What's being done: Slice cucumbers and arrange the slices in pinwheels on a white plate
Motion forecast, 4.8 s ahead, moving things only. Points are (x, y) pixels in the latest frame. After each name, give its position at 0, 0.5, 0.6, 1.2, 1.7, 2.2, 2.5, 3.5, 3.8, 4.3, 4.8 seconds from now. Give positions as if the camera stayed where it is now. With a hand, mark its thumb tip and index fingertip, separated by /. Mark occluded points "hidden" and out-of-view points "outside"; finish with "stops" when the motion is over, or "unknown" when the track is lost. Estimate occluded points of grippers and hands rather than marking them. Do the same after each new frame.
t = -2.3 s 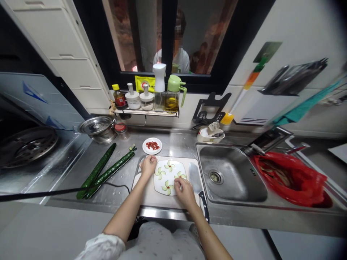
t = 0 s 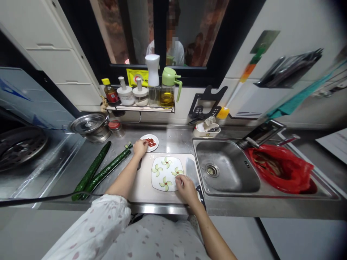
small red chili piece: hidden hidden hidden hidden hidden hidden hidden hidden hidden (144, 145) (152, 160)
left hand: (147, 143)/(148, 142) (148, 144)/(148, 145) (148, 144)/(148, 145) (148, 145)/(146, 144) (147, 143)/(146, 144) (148, 142)/(148, 142) (159, 147)/(158, 147) (154, 144)/(151, 144) (148, 143)/(147, 142) (145, 143)/(145, 142) (152, 161)/(152, 159)
right hand: (178, 180)/(175, 179) (178, 180)/(176, 180) (178, 180)/(175, 180) (178, 181)/(175, 181) (169, 174)/(167, 175) (170, 174)/(168, 175) (168, 158)/(166, 157) (168, 155)/(167, 157) (172, 160)/(171, 162) (170, 162)/(169, 164) (162, 168)/(161, 170)

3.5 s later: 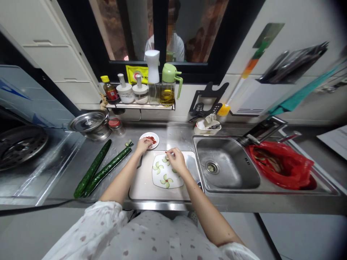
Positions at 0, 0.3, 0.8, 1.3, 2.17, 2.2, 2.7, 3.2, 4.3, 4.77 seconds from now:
small red chili piece: hidden hidden (145, 143) (153, 157) hidden hidden hidden hidden hidden hidden
left hand: (154, 142)/(152, 142) (149, 141)/(148, 140) (146, 141)/(146, 140) (153, 159)/(153, 157) (154, 165)/(152, 158) stops
right hand: (169, 153)/(168, 155) (173, 158)/(172, 160) (171, 160)/(170, 162) (163, 166)/(162, 167) (161, 166)/(160, 167) stops

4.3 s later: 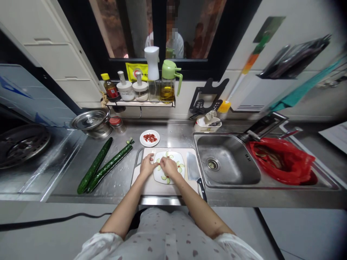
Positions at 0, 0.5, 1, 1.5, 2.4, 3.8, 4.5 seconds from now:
left hand: (156, 162)/(153, 154) (157, 163)/(154, 155) (156, 162)/(153, 155) (157, 163)/(154, 155) (152, 164)/(150, 158) (156, 176)/(152, 167) (155, 177)/(150, 167)
right hand: (162, 162)/(161, 163) (161, 162)/(161, 163) (163, 162)/(162, 162) (161, 162)/(161, 163) (185, 162)/(184, 161) (185, 175)/(188, 171) (182, 172)/(182, 168)

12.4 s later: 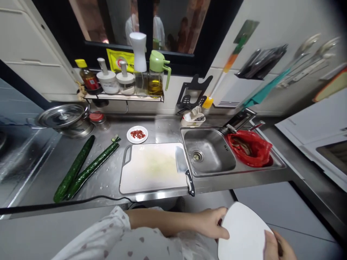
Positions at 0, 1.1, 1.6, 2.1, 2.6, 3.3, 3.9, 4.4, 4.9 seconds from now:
empty white square plate: (245, 235) (169, 148) (165, 145) (165, 134) (163, 134) stops
left hand: (233, 244)/(231, 223) (161, 150)/(159, 143) (156, 146)/(155, 141) (154, 143)/(153, 140) (152, 143)/(151, 140) (151, 142)/(151, 140) (152, 141)/(151, 139) (145, 144)/(143, 140) (111, 153)/(108, 146)

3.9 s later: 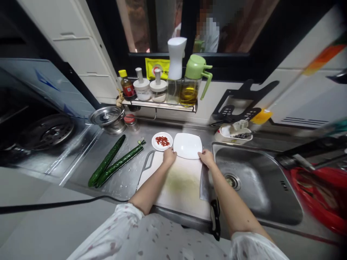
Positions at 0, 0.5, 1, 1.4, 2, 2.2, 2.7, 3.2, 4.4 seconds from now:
cucumber with trimmed end: (119, 164) (119, 164) (120, 163) (119, 164) (140, 179) (144, 180) (148, 180) stops
black-handled cleaver: (210, 199) (210, 199) (209, 198) (209, 199) (208, 198) (209, 200) (209, 198) (211, 199) (183, 182)
left hand: (175, 153)/(174, 150) (167, 155)/(166, 150) (134, 157)/(133, 148) (133, 157)/(133, 149) (156, 179)/(161, 168) (160, 182)/(166, 171) (164, 183)/(169, 171) (166, 184)/(168, 170) (170, 182)/(177, 174)
right hand: (199, 153)/(200, 153) (205, 157)/(206, 156) (209, 194)/(214, 194) (208, 199)/(213, 193) (209, 199)/(214, 192) (209, 200)/(214, 192) (208, 199)/(213, 195) (209, 200)/(216, 200) (187, 190)/(186, 190)

